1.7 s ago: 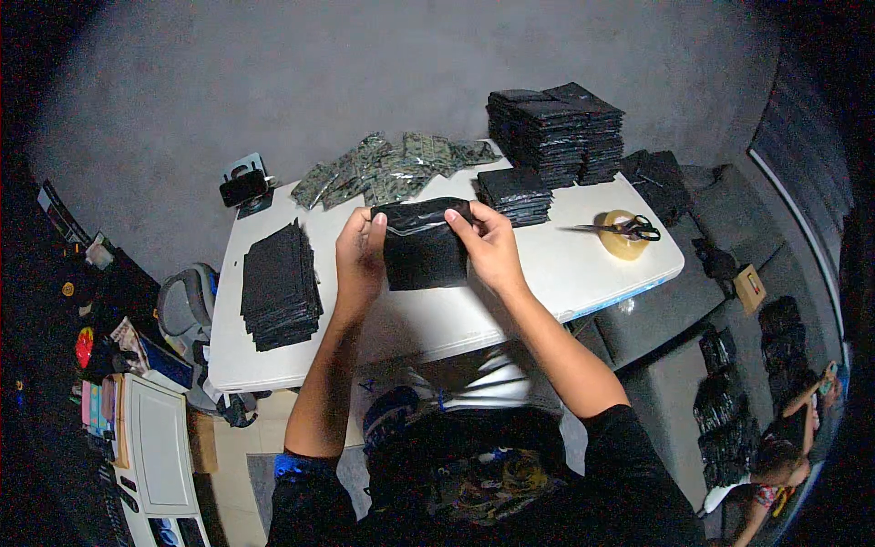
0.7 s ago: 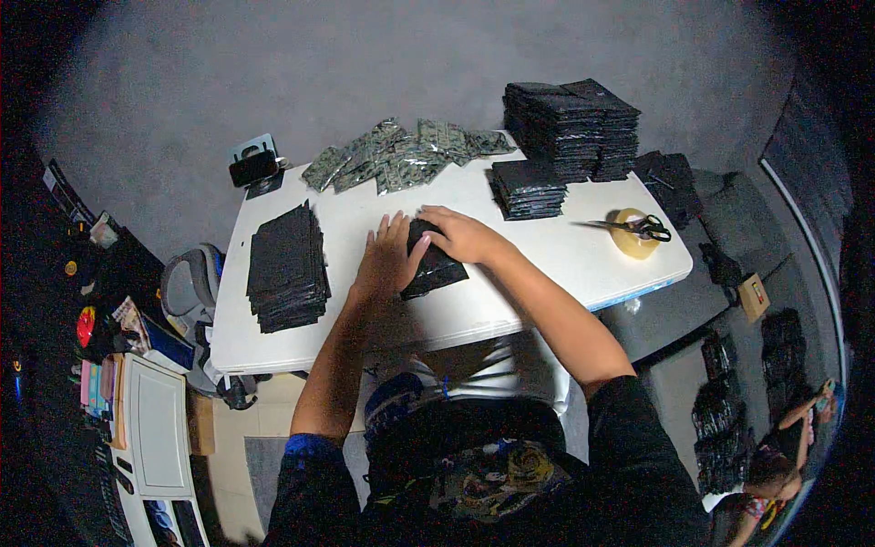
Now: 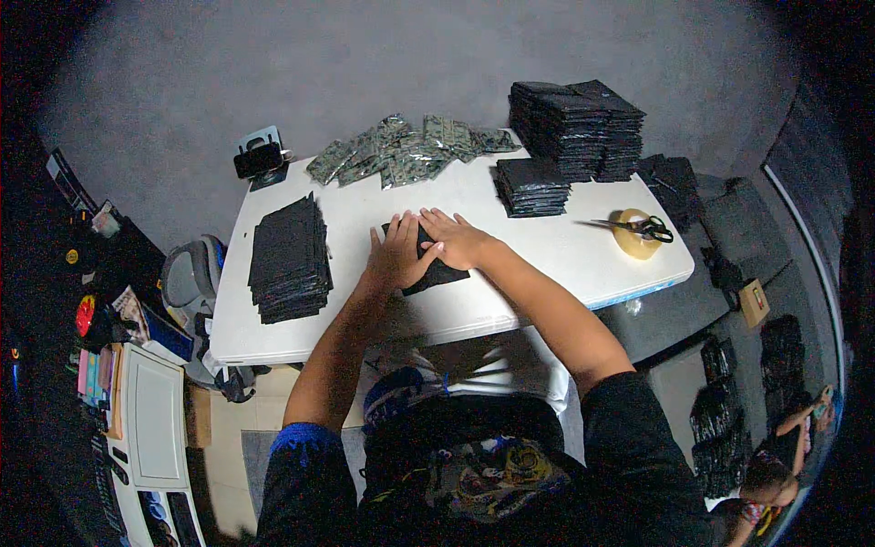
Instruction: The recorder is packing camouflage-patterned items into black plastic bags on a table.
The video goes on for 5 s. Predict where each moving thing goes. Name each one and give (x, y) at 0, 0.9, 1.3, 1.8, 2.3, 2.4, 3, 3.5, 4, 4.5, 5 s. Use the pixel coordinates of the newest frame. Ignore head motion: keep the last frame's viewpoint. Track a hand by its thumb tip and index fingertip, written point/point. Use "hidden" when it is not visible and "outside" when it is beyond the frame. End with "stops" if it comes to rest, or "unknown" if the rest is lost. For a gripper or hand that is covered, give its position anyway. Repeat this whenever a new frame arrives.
filled black plastic bag: (425, 256) (423, 270) (422, 285) (428, 280) (420, 278) stops
left hand: (439, 250)/(410, 216) (430, 287)/(413, 243) (413, 342)/(421, 302) (409, 335)/(416, 309) (399, 313)/(397, 302) (397, 312)/(394, 303) (398, 276)/(386, 286) (400, 273)/(387, 283) (408, 299)/(399, 282) (421, 322)/(403, 288) (416, 326)/(394, 294)
right hand: (425, 246)/(422, 216) (421, 269)/(428, 233) (428, 298)/(424, 261) (447, 320)/(450, 312) (447, 304)/(452, 299) (446, 303)/(450, 297) (440, 285)/(448, 280) (441, 286)/(450, 280) (438, 290)/(453, 282) (438, 293)/(443, 276) (417, 339)/(424, 301)

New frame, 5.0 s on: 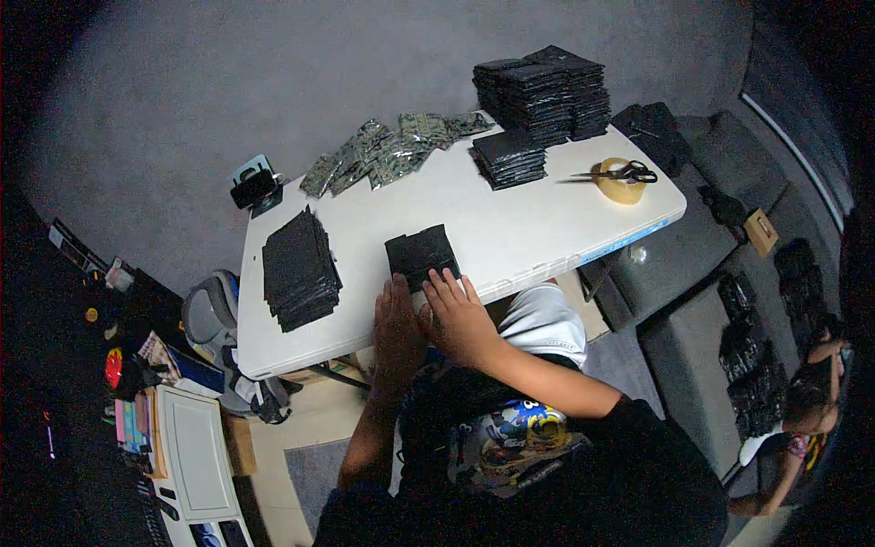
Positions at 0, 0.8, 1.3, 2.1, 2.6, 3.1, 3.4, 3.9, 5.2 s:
left hand: (425, 307)/(399, 281) (476, 300)/(474, 281) (485, 304)/(486, 296) (426, 314)/(397, 281) (420, 315)/(397, 285) (429, 319)/(397, 286) (427, 310)/(395, 275) (451, 307)/(428, 269) (388, 262)/(413, 264)
right hand: (428, 319)/(428, 283) (437, 298)/(445, 280) (461, 280)/(472, 285) (445, 321)/(426, 287) (451, 319)/(425, 286) (454, 320)/(432, 281) (447, 321)/(434, 264) (451, 312)/(444, 259) (453, 317)/(447, 262)

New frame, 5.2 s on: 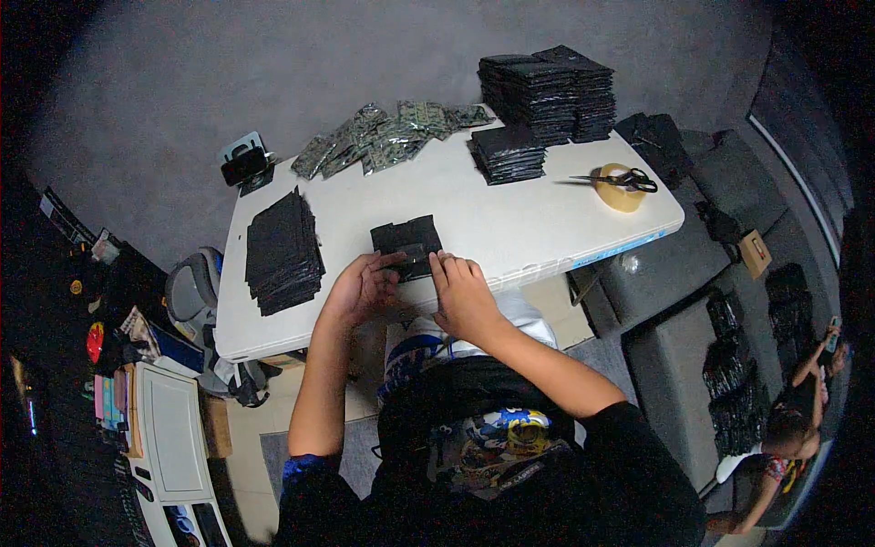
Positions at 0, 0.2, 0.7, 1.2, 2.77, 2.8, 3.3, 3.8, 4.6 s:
left hand: (374, 250)/(400, 254) (376, 249)/(402, 254) (376, 252)/(403, 258) (376, 252)/(401, 258) (392, 266)/(384, 241) (388, 259)/(381, 233) (378, 236)/(387, 219) (396, 273)/(383, 253) (420, 249)/(400, 222)
right hand: (438, 312)/(435, 255) (438, 311)/(435, 254) (437, 311)/(434, 254) (437, 312)/(430, 255) (432, 290)/(424, 250) (431, 276)/(421, 237) (427, 225)/(414, 212) (442, 273)/(440, 258) (411, 249)/(412, 219)

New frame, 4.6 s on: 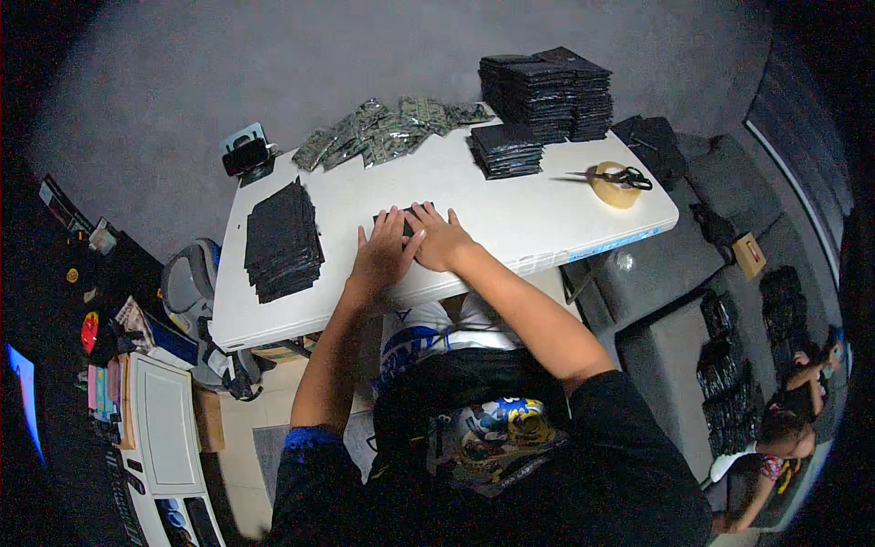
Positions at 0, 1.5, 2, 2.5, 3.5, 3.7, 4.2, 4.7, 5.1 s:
filled black plastic bag: (406, 230) (459, 152) (499, 138) (508, 142) (503, 133) stops
left hand: (418, 243)/(398, 216) (432, 128)/(441, 137) (476, 120)/(465, 138) (477, 130)/(461, 125) (288, 249)/(282, 246) (297, 254)/(288, 244) (300, 255)/(293, 245) (301, 253)/(297, 250) (285, 249)/(285, 246)
right hand: (409, 243)/(410, 213) (483, 140)/(486, 147) (520, 127)/(528, 131) (523, 131)/(534, 124) (325, 264)/(317, 242) (313, 266)/(307, 243) (319, 267)/(313, 249) (319, 274)/(314, 254) (316, 280)/(313, 255)

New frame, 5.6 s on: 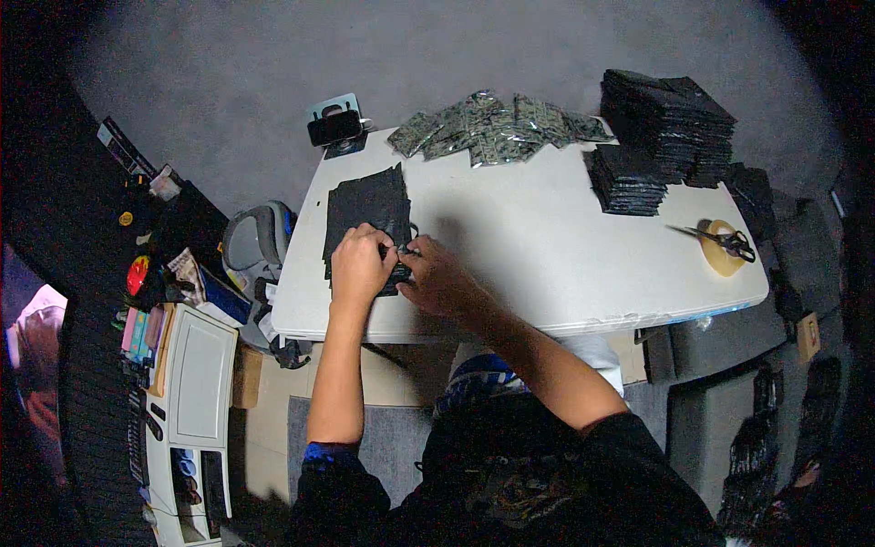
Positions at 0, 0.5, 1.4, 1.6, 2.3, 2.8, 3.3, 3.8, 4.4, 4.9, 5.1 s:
empty black plastic bag: (368, 211) (366, 211) (518, 220) (560, 220) (588, 248) stops
camouflage item in clear wrapper: hidden hidden hidden (538, 113) (538, 113) (537, 117) (508, 109) (475, 154) (493, 180) (496, 184) (488, 229)
camouflage item in clear wrapper: hidden hidden (412, 134) (412, 134) (412, 134) (417, 134) (425, 159) stops
left hand: (389, 251)/(385, 245) (358, 231)/(359, 232) (474, 190)/(488, 199) (525, 209)/(511, 195) (480, 177)/(482, 197) (447, 158)/(440, 125) (458, 178)/(449, 144) (477, 182)/(462, 167) (463, 159)/(451, 160) (468, 180)/(438, 160) (454, 218)/(429, 193)
right hand: (400, 290)/(402, 256) (400, 289)/(402, 254) (548, 218)/(543, 202) (595, 223)/(593, 202) (517, 157)/(533, 153) (544, 149)/(527, 117) (535, 122)/(530, 107) (489, 169)/(483, 153) (526, 180)/(531, 172) (511, 191)/(519, 169) (524, 229)/(535, 195)

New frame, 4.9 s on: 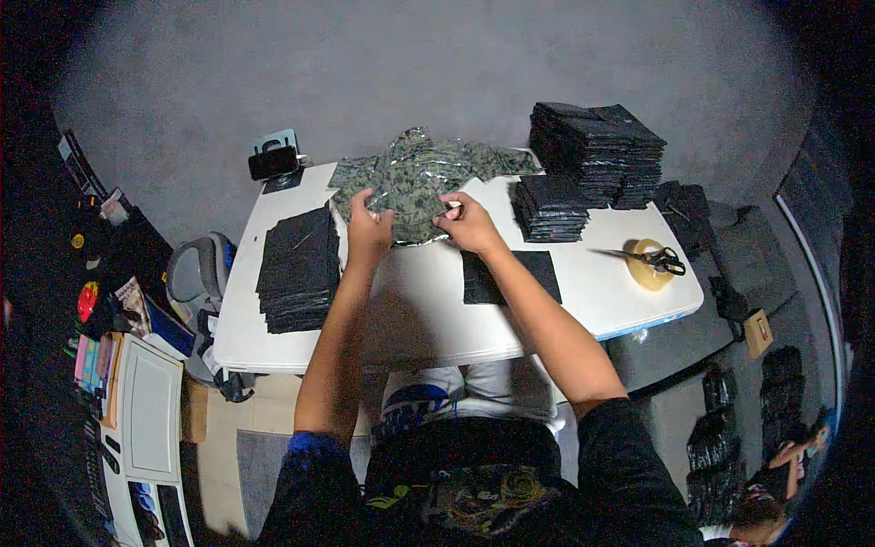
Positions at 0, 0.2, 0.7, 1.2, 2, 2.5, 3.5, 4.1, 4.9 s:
empty black plastic bag: (511, 278) (511, 278) (511, 278) (511, 278) (511, 278) (511, 278) (511, 276) (511, 276) (487, 279)
camouflage item in clear wrapper: (414, 219) (404, 265) (397, 280) (397, 285) (396, 288) (398, 286) (397, 299) (389, 300) (396, 302)
left hand: (388, 216)/(360, 197) (374, 255)/(349, 231) (418, 283)/(401, 257) (421, 289)/(398, 263) (400, 298)/(371, 271) (411, 301)/(389, 271) (421, 302)/(412, 271) (432, 301)/(416, 268) (405, 289)/(392, 263)
right hand: (430, 225)/(438, 203) (441, 262)/(451, 229) (409, 286)/(404, 251) (414, 289)/(408, 256) (412, 286)/(421, 256) (413, 293)/(412, 258) (463, 284)/(481, 262) (481, 267)/(484, 264) (467, 285)/(469, 282)

